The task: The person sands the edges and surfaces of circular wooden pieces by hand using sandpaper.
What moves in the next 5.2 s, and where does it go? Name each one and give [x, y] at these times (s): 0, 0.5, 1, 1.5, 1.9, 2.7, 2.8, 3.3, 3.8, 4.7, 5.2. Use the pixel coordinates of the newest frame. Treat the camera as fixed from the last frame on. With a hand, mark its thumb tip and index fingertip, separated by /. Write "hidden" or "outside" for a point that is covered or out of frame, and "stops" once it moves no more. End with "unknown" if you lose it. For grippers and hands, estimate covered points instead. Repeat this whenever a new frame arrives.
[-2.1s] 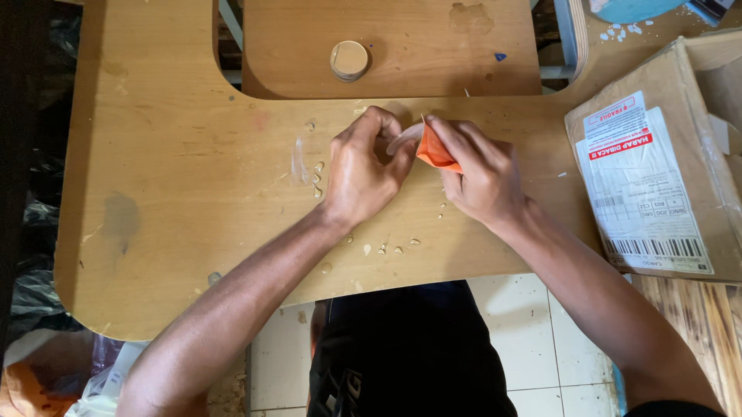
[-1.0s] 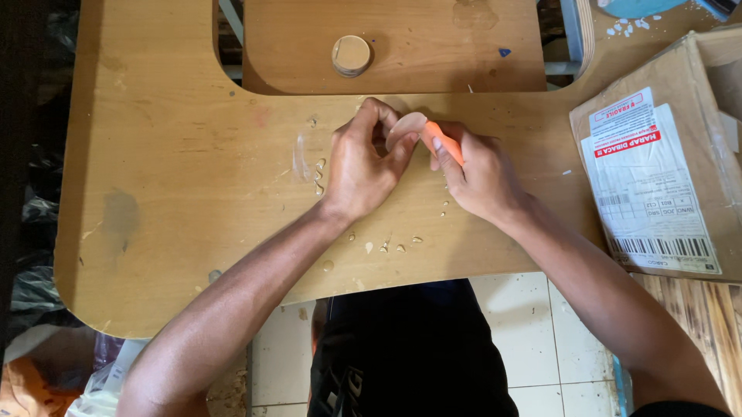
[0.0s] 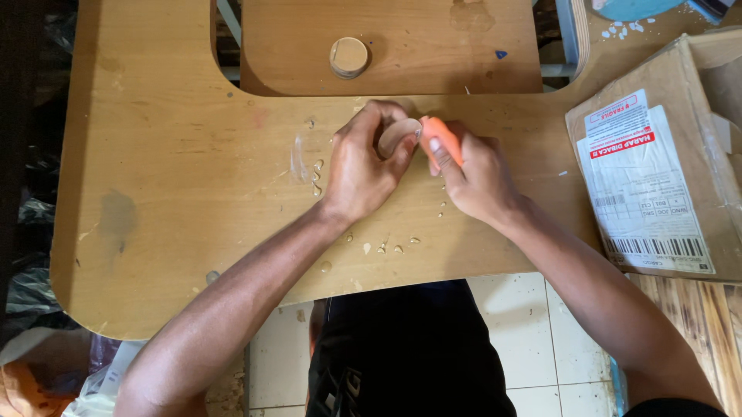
left hand: [411, 138]/[402, 121] [411, 134]/[397, 132] [414, 138]/[395, 132] [411, 138]/[391, 130] [412, 136]/[395, 131] [415, 135]/[396, 134] [416, 136]/[395, 137] [415, 141]/[394, 141] [415, 144]/[397, 142] [414, 143]/[394, 146] [414, 138]/[405, 121]
right hand: [435, 137]/[432, 152] [435, 138]/[434, 155] [441, 130]/[441, 150] [432, 142]/[428, 152] [438, 136]/[439, 152] [435, 138]/[430, 147] [436, 134]/[432, 147] [441, 129]/[436, 137] [446, 129]/[436, 136] [445, 133]/[437, 140] [439, 135]/[434, 145]

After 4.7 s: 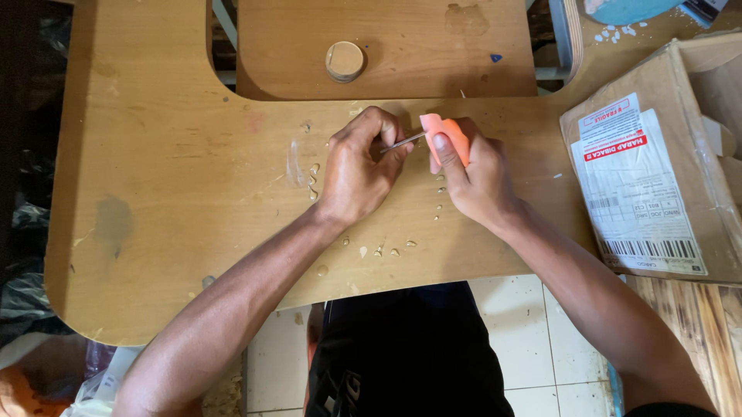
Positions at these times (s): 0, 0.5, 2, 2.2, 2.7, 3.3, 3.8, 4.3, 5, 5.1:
orange sandpaper: [446, 137] [443, 139] [448, 138] [450, 137] [443, 143] [440, 143] [450, 137] [443, 139] [454, 124] [455, 121]
wooden disc with pinkish stripe: [403, 141] [400, 138] [402, 135] [403, 139] [402, 137] [403, 143] [405, 136] [403, 133] [312, 46] [307, 45]
left hand: [410, 147]/[390, 150] [410, 142]/[401, 125] [409, 140]/[395, 139] [411, 142]/[396, 144] [412, 141]/[404, 137] [415, 141]/[395, 145] [419, 142]/[396, 143] [418, 137]/[395, 139] [333, 68]/[305, 9] [336, 71]/[301, 10]
right hand: [442, 136]/[433, 143] [435, 138]/[430, 148] [429, 136]/[434, 153] [434, 132]/[439, 151] [427, 141]/[432, 156] [425, 143]/[430, 156] [438, 130]/[425, 138] [435, 144]/[421, 148] [448, 129]/[452, 155] [450, 126]/[454, 152]

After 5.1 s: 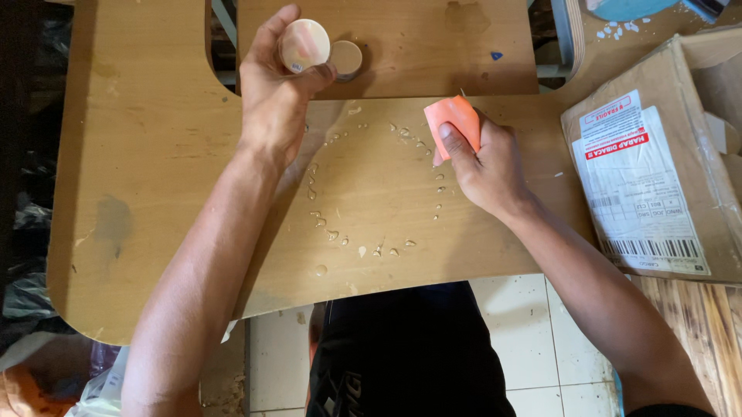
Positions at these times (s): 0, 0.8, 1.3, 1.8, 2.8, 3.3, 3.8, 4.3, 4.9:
orange sandpaper: [453, 120] [460, 119] [454, 129] [451, 136] [449, 137] [447, 137] [443, 138] [444, 138] [409, 133]
wooden disc with pinkish stripe: [304, 45] [345, 38] [348, 49] [355, 44] hidden hidden [363, 58] [362, 59] [322, 60]
left hand: [333, 71]/[298, 10] [360, 69]/[351, 27] [360, 85]/[353, 38] [347, 93]/[373, 39] [353, 81]/[363, 60] [351, 91]/[368, 52] [363, 89]/[376, 52] [360, 89]/[372, 54] [332, 98]/[330, 45]
right hand: [447, 126]/[452, 151] [455, 124]/[460, 143] [450, 129]/[454, 150] [442, 136]/[448, 152] [441, 137]/[443, 151] [441, 137]/[440, 152] [440, 140]/[436, 151] [439, 139]/[435, 148] [403, 133]/[398, 141]

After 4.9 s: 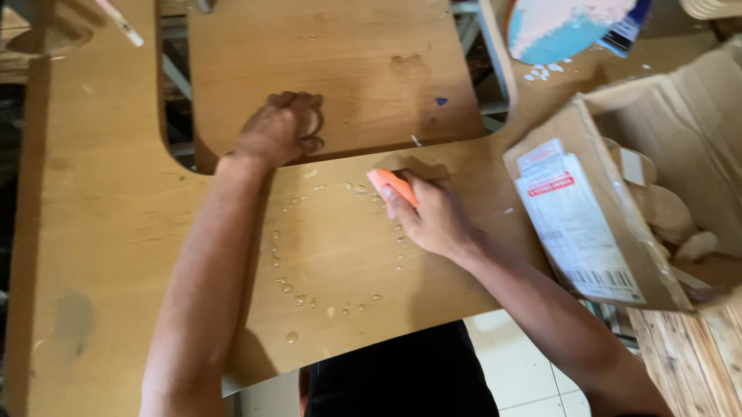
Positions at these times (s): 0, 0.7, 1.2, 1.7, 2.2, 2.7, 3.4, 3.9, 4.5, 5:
orange sandpaper: [393, 185] [303, 214] [248, 231] [274, 222] [421, 156] [445, 166] [415, 198] [418, 197] [415, 208] [425, 189]
wooden disc with pinkish stripe: [308, 120] [329, 122] stops
plain wooden disc: [634, 167] [634, 167] [564, 155] [504, 144] [391, 206] [399, 201] [390, 179] [394, 182] [389, 185] [392, 192]
left hand: [319, 147]/[316, 98] [447, 142]/[470, 113] [475, 161]/[485, 158] [490, 107]/[507, 112] [394, 183]/[405, 159] [404, 190]/[398, 167] [385, 183]/[388, 187] [384, 189]/[388, 190] [381, 178]/[388, 187] [385, 183]/[390, 197]
right hand: [388, 186]/[383, 193] [313, 219]/[293, 203] [269, 249]/[246, 209] [288, 241]/[268, 200] [411, 165]/[403, 152] [421, 193]/[423, 177] [427, 190]/[408, 172] [413, 198]/[414, 165] [414, 200]/[401, 199] [421, 188]/[416, 180]

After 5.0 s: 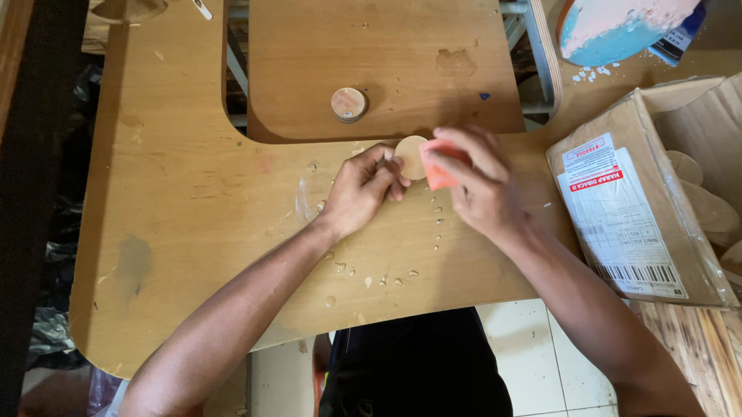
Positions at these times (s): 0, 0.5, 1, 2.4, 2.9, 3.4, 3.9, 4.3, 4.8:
orange sandpaper: [439, 164] [425, 186] [419, 194] [424, 184] [427, 186] [430, 178] [429, 176] [439, 163] [430, 174]
left hand: [400, 160]/[405, 175] [396, 164]/[403, 170] [399, 169]/[404, 169] [403, 178]/[414, 177] stops
right hand: [435, 164]/[431, 155] [415, 190]/[416, 174] [420, 183]/[408, 180] [428, 174]/[408, 171] [434, 175]/[410, 173] [437, 167]/[414, 161] [437, 170]/[415, 160] [448, 161]/[422, 155] [422, 173]/[414, 172]

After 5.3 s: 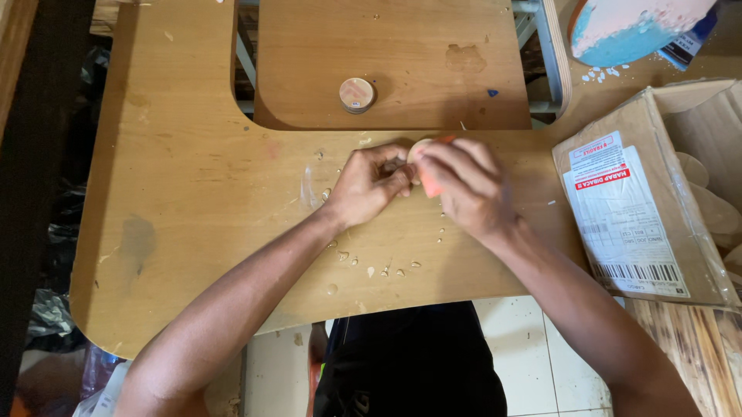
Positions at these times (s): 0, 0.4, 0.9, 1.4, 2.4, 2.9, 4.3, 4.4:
orange sandpaper: [431, 176] [433, 172] [432, 175] [442, 164] [440, 164] [444, 155] [435, 174] [440, 168]
plain wooden disc: [421, 156] [421, 156] [422, 156] [418, 153] [418, 152] [419, 153] [411, 141] [408, 140]
left hand: [413, 171]/[418, 174] [413, 171]/[418, 176] [412, 174]/[418, 178] [406, 166]/[416, 165] [406, 168]/[413, 167] [407, 166]/[415, 165] [405, 161]/[405, 160] [405, 160]/[403, 159]
right hand: [422, 170]/[418, 159] [430, 163]/[415, 153] [431, 169]/[415, 163] [436, 161]/[424, 154] [430, 163]/[423, 156] [437, 156]/[430, 142] [427, 172]/[417, 163] [440, 157]/[426, 153]

